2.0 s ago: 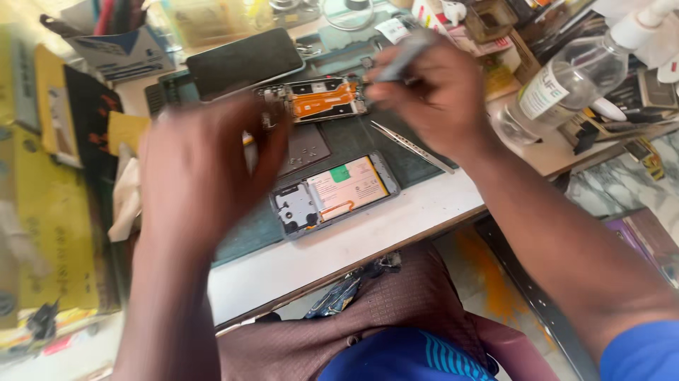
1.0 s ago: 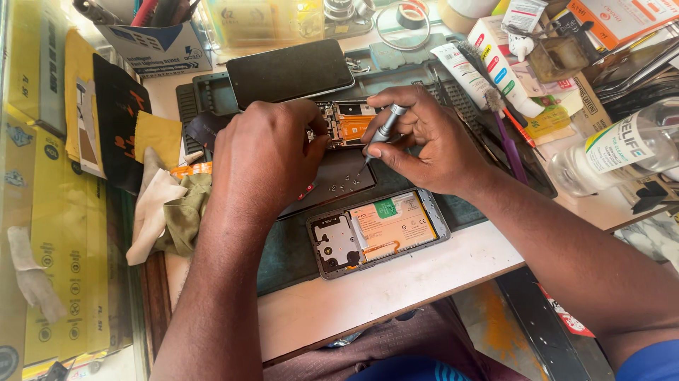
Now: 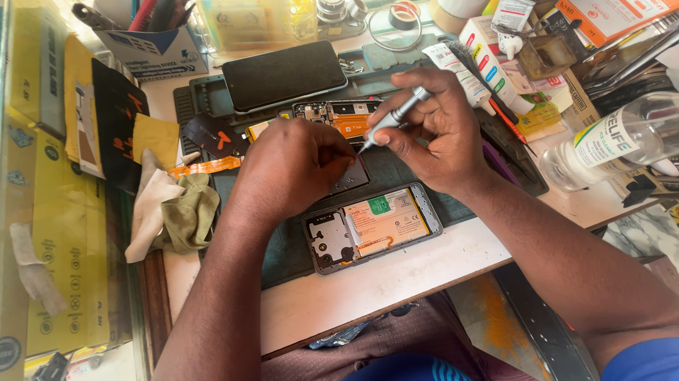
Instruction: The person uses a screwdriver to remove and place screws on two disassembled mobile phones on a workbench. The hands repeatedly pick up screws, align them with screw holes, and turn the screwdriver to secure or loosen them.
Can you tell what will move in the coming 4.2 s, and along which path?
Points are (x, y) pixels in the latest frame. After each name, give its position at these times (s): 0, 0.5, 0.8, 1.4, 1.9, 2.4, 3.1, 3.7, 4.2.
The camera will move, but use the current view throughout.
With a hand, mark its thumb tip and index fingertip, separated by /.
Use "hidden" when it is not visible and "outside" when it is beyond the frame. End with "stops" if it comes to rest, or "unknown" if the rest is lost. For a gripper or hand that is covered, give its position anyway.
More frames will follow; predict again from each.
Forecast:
silver precision screwdriver: (393, 117) (413, 111) (473, 131) (450, 153) (453, 151) (452, 148) (443, 150) (443, 149) (428, 127)
tiny screw: (355, 157) (368, 151) (432, 175) (426, 181) hidden hidden hidden hidden hidden
left hand: (346, 165)/(350, 155) (367, 165)/(367, 145) (381, 214)/(383, 183) (379, 223)/(375, 194) (382, 222)/(377, 194) (381, 221)/(374, 195) (382, 221)/(378, 195) (385, 224)/(379, 195) (351, 144)/(331, 128)
right hand: (380, 135)/(401, 83) (409, 126)/(433, 71) (458, 144)/(486, 79) (434, 172)/(449, 122) (431, 171)/(449, 123) (431, 166)/(441, 123) (431, 171)/(438, 119) (434, 173)/(438, 113) (413, 149)/(419, 87)

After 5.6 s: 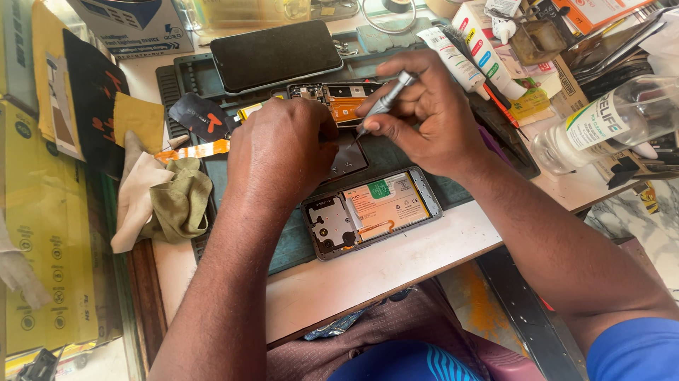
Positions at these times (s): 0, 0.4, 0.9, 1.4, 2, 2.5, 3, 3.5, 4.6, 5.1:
silver precision screwdriver: (384, 104) (394, 102) (402, 102) (478, 152) (469, 184) (470, 192) (469, 191) (474, 192) (462, 194) (471, 185)
tiny screw: hidden hidden (363, 147) (441, 190) (439, 213) hidden hidden hidden hidden hidden
left hand: (327, 139)/(325, 133) (342, 152)/(347, 144) (338, 151)/(339, 145) (354, 186)/(358, 182) stops
right hand: (371, 121)/(384, 70) (381, 118)/(402, 71) (390, 117)/(416, 65) (464, 165)/(499, 107) (452, 203)/(485, 151) (452, 211)/(483, 162) (447, 215)/(474, 162) (453, 205)/(488, 152) (454, 212)/(465, 156) (452, 203)/(477, 141)

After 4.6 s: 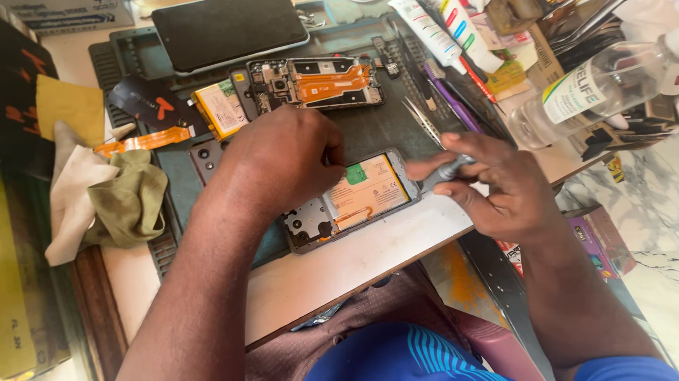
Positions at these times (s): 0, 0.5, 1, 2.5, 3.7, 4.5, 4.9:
silver precision screwdriver: (443, 173) (452, 162) (443, 132) (441, 141) (427, 146) stops
left hand: (329, 167)/(330, 166) (327, 170)/(329, 167) (357, 172)/(372, 166) (342, 185)/(352, 161) (346, 182)/(351, 160) stops
right hand: (436, 192)/(445, 132) (433, 182)/(457, 115) (420, 150)/(476, 92) (423, 157)/(459, 97) (423, 164)/(431, 111) (420, 158)/(434, 104) (426, 165)/(436, 106)

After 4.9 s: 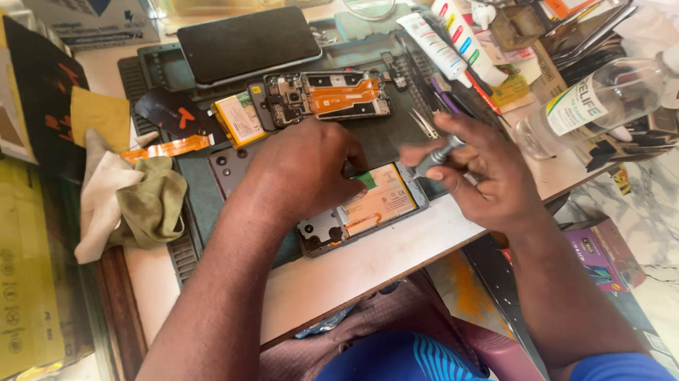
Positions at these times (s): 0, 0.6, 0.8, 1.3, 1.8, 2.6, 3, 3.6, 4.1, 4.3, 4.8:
silver precision screwdriver: (437, 156) (428, 99) (370, 93) (363, 111) (365, 108) (388, 92) (391, 94) (390, 99) (392, 98) (426, 99) (452, 144)
tiny screw: hidden hidden hidden hidden hidden (351, 141) (352, 138) (351, 138) (354, 137) (379, 143) (414, 176)
left hand: (354, 189)/(358, 169) (314, 124)/(305, 117) (304, 131)/(300, 123) (328, 150)/(327, 147) (323, 148)/(326, 144) (342, 150)/(345, 138) (341, 148)/(347, 136) (337, 151)/(341, 137) (339, 148)/(349, 129) (349, 163)/(345, 142) (354, 188)/(344, 173)
right hand: (432, 174)/(442, 119) (408, 118)/(431, 61) (358, 118)/(360, 55) (356, 133)/(356, 75) (356, 128)/(360, 70) (377, 112)/(400, 51) (379, 116)/(404, 56) (374, 121)/(396, 61) (377, 119)/(402, 57) (411, 111)/(444, 48) (437, 157)/(469, 105)

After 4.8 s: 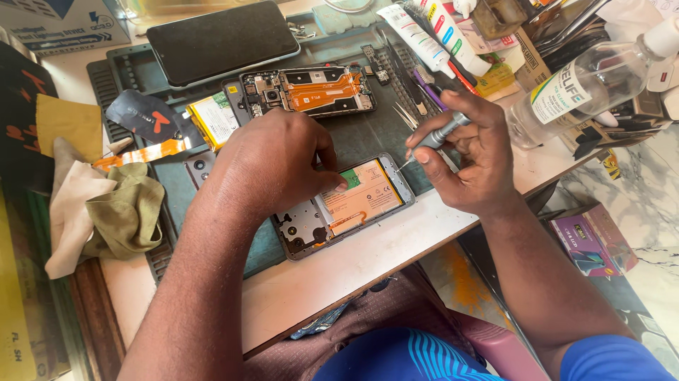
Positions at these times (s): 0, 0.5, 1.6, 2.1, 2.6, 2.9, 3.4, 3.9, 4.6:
silver precision screwdriver: (435, 138) (423, 140) (430, 137) (427, 137) (424, 141) (427, 141) (425, 138) (333, 81) (349, 79)
left hand: (338, 187)/(328, 172) (339, 186)/(328, 174) (335, 185)/(324, 172) (336, 185)/(323, 172) (334, 184)/(324, 172) (334, 183)/(322, 171) (337, 184)/(326, 171) (289, 145)/(273, 125) (307, 137)/(300, 115)
right hand: (420, 151)/(450, 97) (405, 166)/(428, 101) (410, 157)/(433, 103) (404, 151)/(429, 96) (402, 156)/(423, 102) (403, 156)/(426, 102) (408, 153)/(426, 97) (320, 108)/(318, 36) (335, 104)/(344, 42)

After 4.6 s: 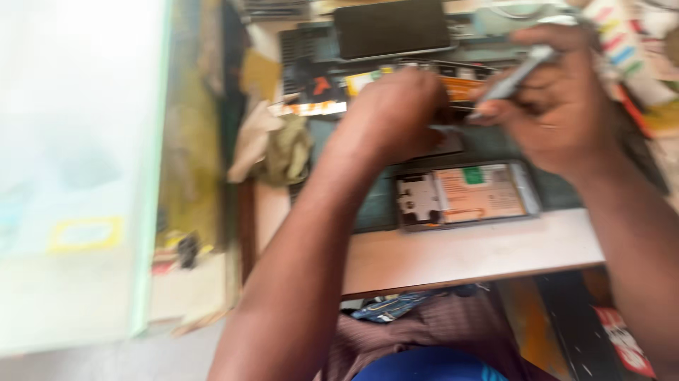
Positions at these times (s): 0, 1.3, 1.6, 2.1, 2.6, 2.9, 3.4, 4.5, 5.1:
silver precision screwdriver: (509, 83) (564, 58) (582, 63) (601, 144) (584, 146) (576, 143) (574, 141) (580, 144) (570, 139)
tiny screw: hidden (484, 92) (499, 107) (539, 173) (531, 174) hidden hidden hidden hidden
left hand: (439, 133)/(439, 109) (481, 102)/(480, 97) (484, 138)/(478, 105) (458, 187)/(445, 165) stops
right hand: (483, 105)/(519, 45) (535, 75)/(607, 28) (557, 78)/(640, 16) (569, 155)/(639, 104) (554, 159)/(614, 103) (551, 162)/(599, 97) (559, 160)/(587, 106) (547, 161)/(591, 101) (545, 163)/(588, 100)

